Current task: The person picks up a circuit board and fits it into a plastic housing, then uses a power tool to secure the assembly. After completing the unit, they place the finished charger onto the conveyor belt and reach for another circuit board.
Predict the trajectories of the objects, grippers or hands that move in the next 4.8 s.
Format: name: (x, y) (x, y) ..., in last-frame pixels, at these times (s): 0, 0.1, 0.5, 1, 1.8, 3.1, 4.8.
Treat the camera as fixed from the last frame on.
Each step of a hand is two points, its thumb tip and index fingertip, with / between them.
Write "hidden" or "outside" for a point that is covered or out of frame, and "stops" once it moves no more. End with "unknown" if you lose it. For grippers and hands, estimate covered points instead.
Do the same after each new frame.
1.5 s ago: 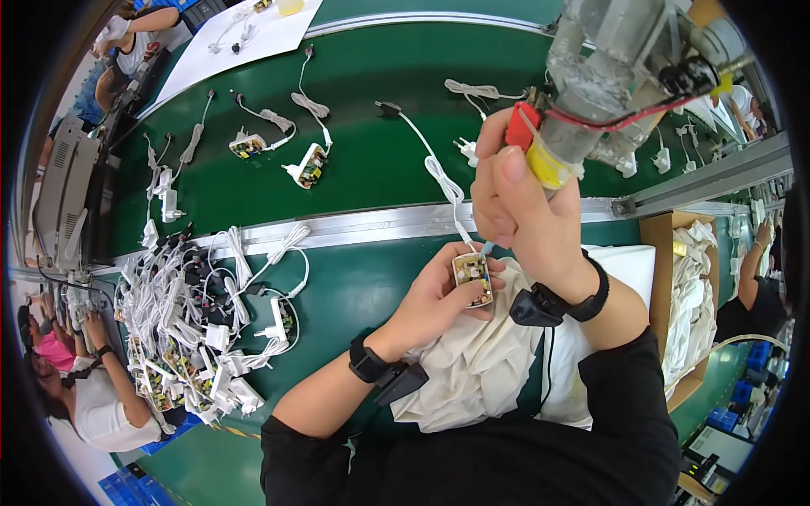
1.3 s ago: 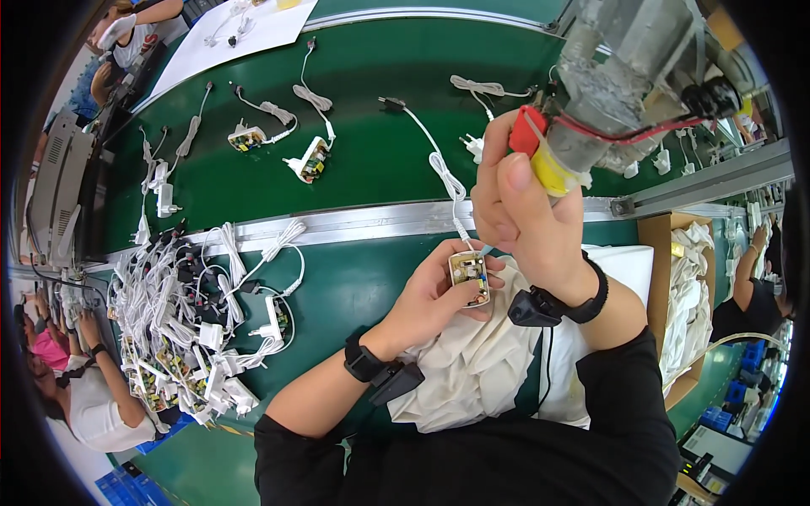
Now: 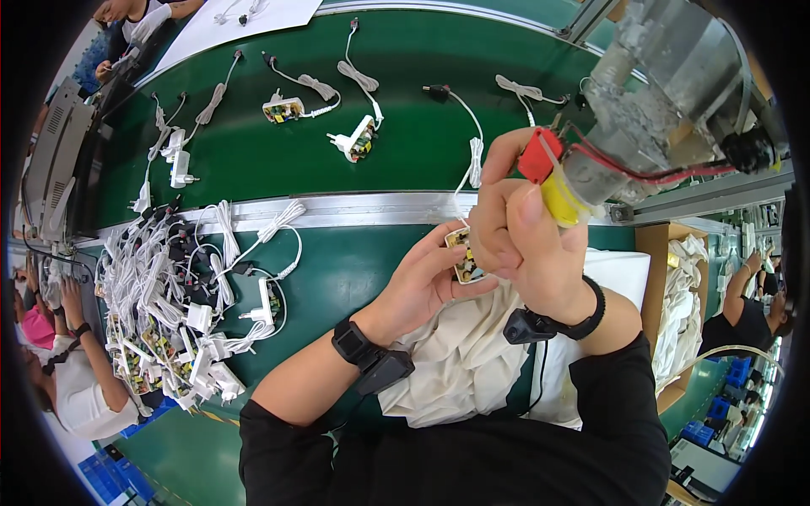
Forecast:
glue dispenser with red trigger: (587, 175) (582, 174) (596, 165) (606, 169) (609, 156) (588, 186) (590, 172)
white charger with cable: (466, 256) (468, 259) (476, 258) (487, 227) (508, 165) hidden hidden
white charger with cable: (358, 139) (358, 139) (358, 139) (358, 139) (501, 288) (437, 280) hidden
left hand: (462, 244)/(480, 226) (465, 246)/(486, 229) (473, 241)/(489, 226) (515, 143)/(500, 111) (480, 279)/(485, 248) (455, 258)/(469, 232) (484, 107)/(476, 91)
right hand: (529, 191)/(489, 160) (524, 194)/(484, 163) (541, 186)/(492, 154) (556, 175)/(505, 163) (560, 156)/(517, 146) (508, 207)/(489, 186) (542, 187)/(510, 169)

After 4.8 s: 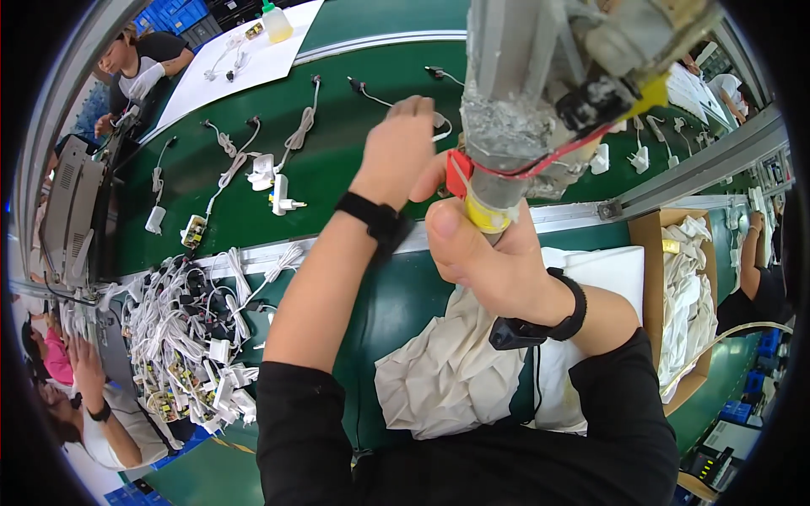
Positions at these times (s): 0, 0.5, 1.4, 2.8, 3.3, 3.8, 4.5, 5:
glue dispenser with red trigger: (499, 182) (514, 159) (512, 154) (479, 190) (491, 185) (501, 174) (506, 155) (470, 165)
white charger with cable: hidden (427, 255) (437, 282) (409, 278) (446, 111) hidden hidden hidden
white charger with cable: (280, 194) (280, 194) (280, 194) (280, 194) (280, 194) (365, 164) (396, 272) (394, 300)
left hand: (438, 132)/(429, 118) (434, 239)/(444, 234) (460, 292)/(467, 259) (429, 265)/(453, 242) (482, 120)/(475, 97) (403, 165)/(386, 158) (432, 256)/(426, 245) (439, 297)/(448, 264)
right hand: (433, 211)/(421, 198) (448, 176)/(435, 165) (452, 167)/(438, 161) (416, 217)/(406, 190) (416, 210)/(400, 197) (430, 199)/(418, 187) (433, 173)/(419, 161) (395, 180)/(397, 176)

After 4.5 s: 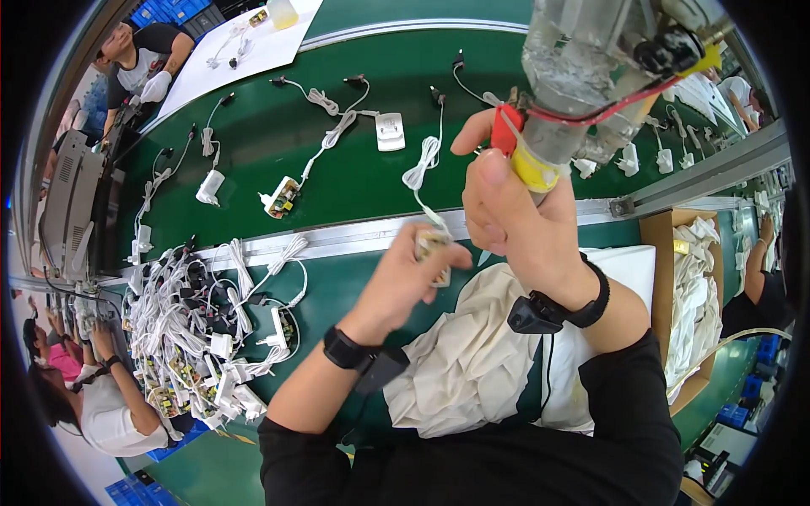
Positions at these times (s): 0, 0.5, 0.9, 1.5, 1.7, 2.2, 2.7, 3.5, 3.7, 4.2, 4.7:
glue dispenser with red trigger: (553, 137) (523, 143) (515, 138) (491, 167) (475, 170) (470, 162) (510, 166) (505, 146) (487, 150) (516, 107) (492, 120)
white charger with cable: (433, 256) (433, 284) (420, 281) (401, 272) (400, 270) (408, 273) (470, 231) (562, 167) (562, 167) (562, 167) hidden
white charger with cable: (390, 132) (390, 132) (390, 132) (390, 132) (390, 132) (390, 132) (390, 132) (358, 144) (353, 146) (317, 195) (317, 195)
white charger with cable: (281, 197) (281, 197) (281, 197) (281, 197) (281, 197) (281, 197) (281, 197) (281, 197) (321, 219) (441, 281) (423, 281)
left hand: (456, 248)/(448, 238) (464, 289)/(472, 256) (451, 283)/(462, 253) (431, 269)/(447, 240) (426, 265)/(449, 240) (430, 255)/(459, 237) (508, 111)/(513, 106) (450, 162)/(432, 138) (370, 148)/(356, 134) (452, 268)/(466, 239) (452, 285)/(464, 247)
right hand: (489, 147)/(464, 141) (450, 152)/(441, 155) (435, 163)/(426, 163) (409, 196)/(406, 189) (399, 209)/(398, 186) (391, 199)/(389, 175) (416, 204)/(412, 196) (408, 183)/(403, 171) (400, 183)/(400, 172) (420, 130)/(421, 132) (407, 135)/(414, 147)

